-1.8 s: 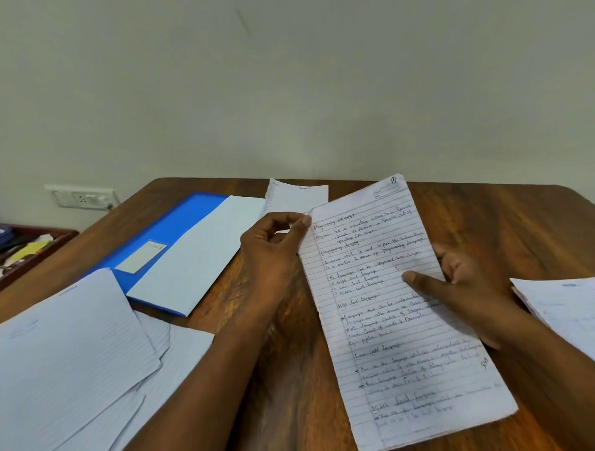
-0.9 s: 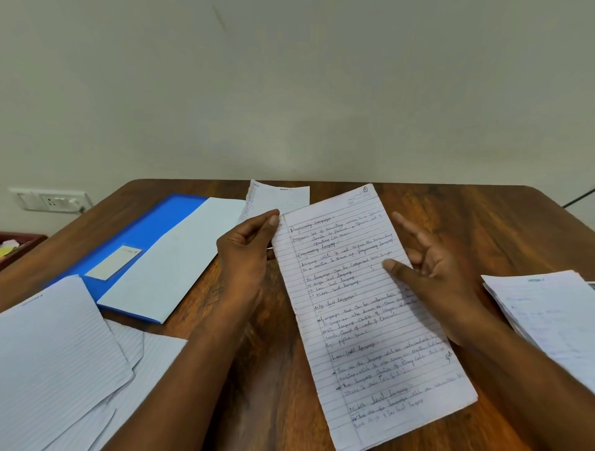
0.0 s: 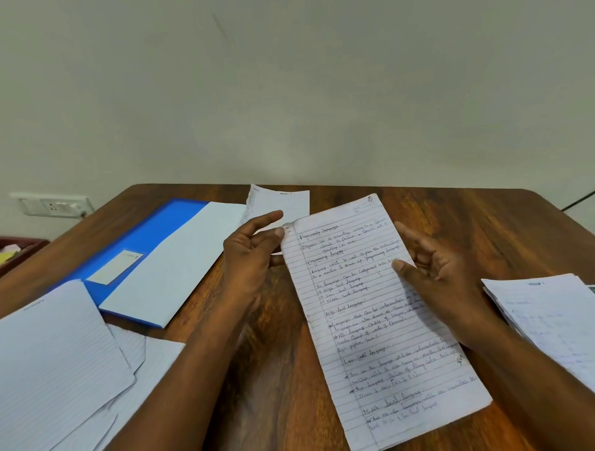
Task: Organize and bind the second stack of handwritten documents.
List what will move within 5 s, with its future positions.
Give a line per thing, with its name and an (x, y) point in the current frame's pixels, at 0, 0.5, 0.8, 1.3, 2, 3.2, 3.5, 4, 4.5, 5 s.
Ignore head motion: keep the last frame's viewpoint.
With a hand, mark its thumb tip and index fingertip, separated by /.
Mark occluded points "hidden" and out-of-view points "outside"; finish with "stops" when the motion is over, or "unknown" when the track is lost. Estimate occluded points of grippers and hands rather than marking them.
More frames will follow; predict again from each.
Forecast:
stack of handwritten lined pages: (374, 318) (380, 317) (376, 315) (369, 332) (366, 331) (362, 330) (358, 331) stops
left hand: (282, 232)/(281, 217) (297, 239)/(289, 217) (307, 235)/(288, 215) (321, 267)/(318, 248) (337, 278)/(336, 258) (336, 286)/(342, 266) (335, 286)/(340, 266) (334, 281)/(338, 259) stops
right hand: (397, 266)/(398, 228) (399, 267)/(400, 228) (397, 266)/(399, 228) (389, 282)/(366, 245) (382, 273)/(370, 246) (403, 254)/(401, 236) (413, 257)/(418, 244) (418, 243)/(417, 237) (419, 242)/(419, 234) (420, 243)/(414, 248)

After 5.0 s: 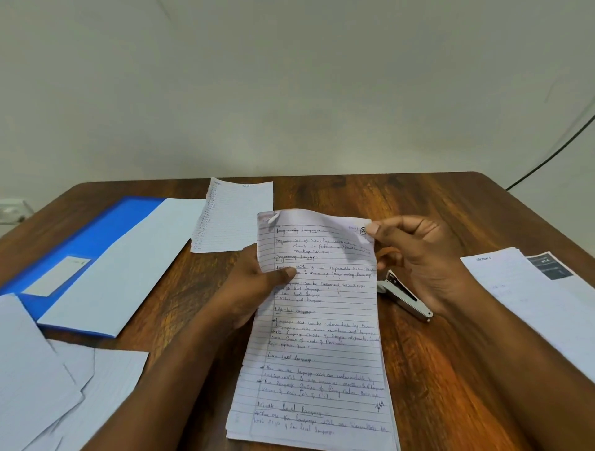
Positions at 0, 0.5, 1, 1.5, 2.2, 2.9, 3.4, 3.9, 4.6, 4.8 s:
stack of handwritten lined pages: (316, 318) (317, 320) (317, 320) (316, 320) (316, 325) (312, 312) (266, 254) (262, 248) stops
left hand: (293, 273)/(297, 252) (293, 274)/(297, 255) (293, 274)/(298, 255) (293, 274)/(297, 255) (294, 280)/(298, 257) (287, 271)/(288, 246) (229, 240)/(214, 219) (223, 243)/(209, 222) (229, 246)/(213, 222) (231, 246)/(216, 221)
right hand: (373, 228)/(370, 233) (379, 223)/(375, 236) (380, 221)/(371, 236) (376, 222)/(371, 219) (382, 221)/(379, 211) (373, 226)/(369, 221) (351, 267)/(345, 253) (349, 253)/(369, 238) (337, 263)/(360, 237) (335, 266)/(369, 221)

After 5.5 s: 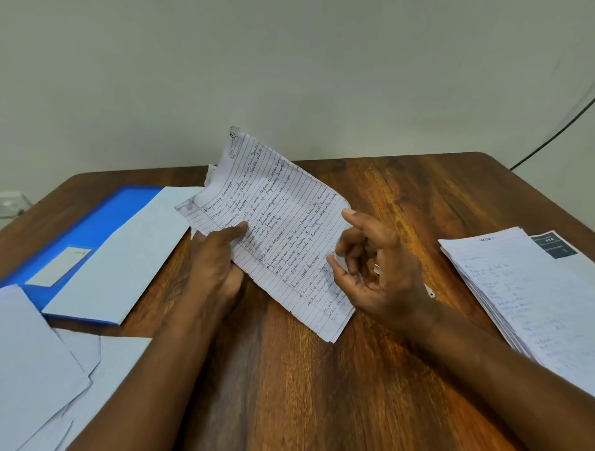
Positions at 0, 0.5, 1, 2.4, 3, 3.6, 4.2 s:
stack of handwritten lined pages: (277, 231) (283, 250) (325, 242) (326, 224) (303, 313) (290, 326) (284, 330)
small white metal stapler: (406, 280) (406, 280) (406, 280) (406, 280) (406, 280) (408, 281) (386, 265)
left hand: (249, 228)/(233, 206) (247, 228)/(233, 206) (288, 244)/(291, 225) (298, 247)/(304, 228) (269, 236)/(270, 231) (272, 251)/(276, 246) (275, 255)/(280, 250)
right hand: (332, 264)/(349, 209) (347, 230)/(356, 206) (356, 227)/(356, 208) (357, 216)/(355, 201) (325, 276)/(311, 266) (366, 282)/(392, 252) (374, 260)/(377, 251)

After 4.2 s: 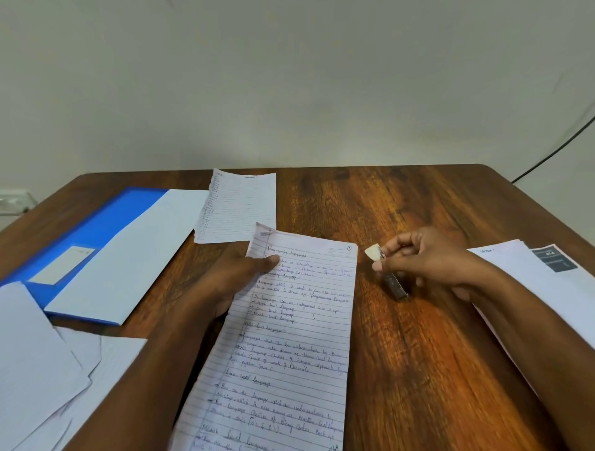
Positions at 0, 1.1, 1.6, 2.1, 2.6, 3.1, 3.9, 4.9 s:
stack of handwritten lined pages: (284, 335) (288, 340) stops
left hand: (277, 260)/(282, 255) (282, 264)/(292, 258) (281, 265)/(289, 258) (283, 267)/(290, 260) stops
right hand: (375, 268)/(378, 259) (378, 264)/(374, 278) (377, 266)/(369, 277) (374, 263)/(369, 275) (372, 265)/(367, 275) (372, 268)/(365, 276) (366, 272)/(362, 274) (368, 264)/(381, 263)

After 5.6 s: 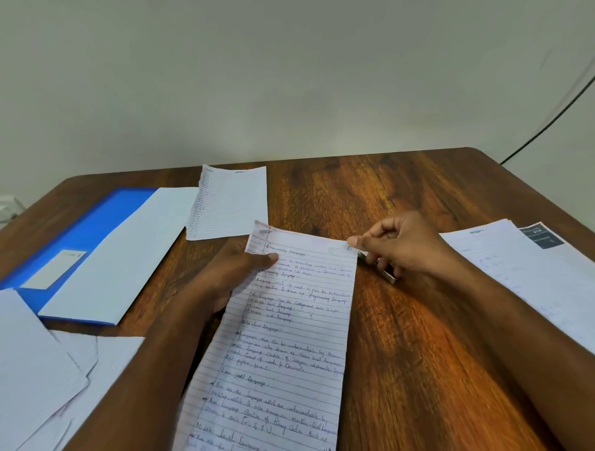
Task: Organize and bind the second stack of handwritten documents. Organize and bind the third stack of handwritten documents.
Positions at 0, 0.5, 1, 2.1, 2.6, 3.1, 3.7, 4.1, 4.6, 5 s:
stack of handwritten lined pages: (284, 333) (315, 319) (408, 310) (580, 329) (567, 327) (574, 326) (565, 320) (568, 324) (570, 327) (533, 311)
left hand: (274, 258)/(282, 253) (292, 242)/(297, 236) (340, 244)/(338, 229) (511, 304)/(500, 297) (492, 296)/(482, 283) (507, 303)/(499, 292) (514, 302)/(496, 289) (520, 307)/(500, 285) (519, 299)/(489, 260) (487, 294)/(441, 234)
right hand: (348, 240)/(362, 246) (370, 270)/(373, 274) (441, 270)/(437, 277) (592, 286)/outside (583, 286)/outside outside (586, 282)/(592, 278) outside (579, 279)/outside (501, 272)/(521, 257)

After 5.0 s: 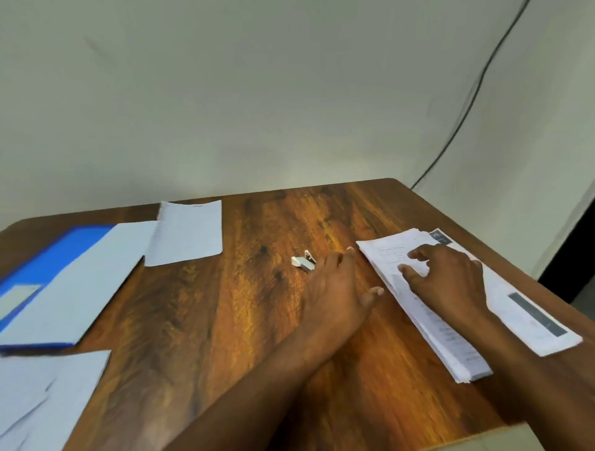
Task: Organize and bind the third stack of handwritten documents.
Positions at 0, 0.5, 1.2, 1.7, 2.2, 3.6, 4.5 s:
bunch of loose lined sheets: (42, 395) (42, 395) (42, 395) (42, 395) outside (255, 281) (240, 289)
single sheet with blue notes: hidden outside outside outside outside (156, 361) (168, 346)
left hand: (383, 280)/(351, 240) (242, 279)/(203, 242) (76, 345)/outside outside outside (196, 309)/(162, 284) (186, 257)/(152, 255)
right hand: (396, 265)/(411, 253) (261, 271)/(278, 256) (138, 330)/(165, 311) (69, 375)/(99, 336) (14, 412)/(53, 359) (293, 252)/(311, 264) (227, 276)/(232, 258)

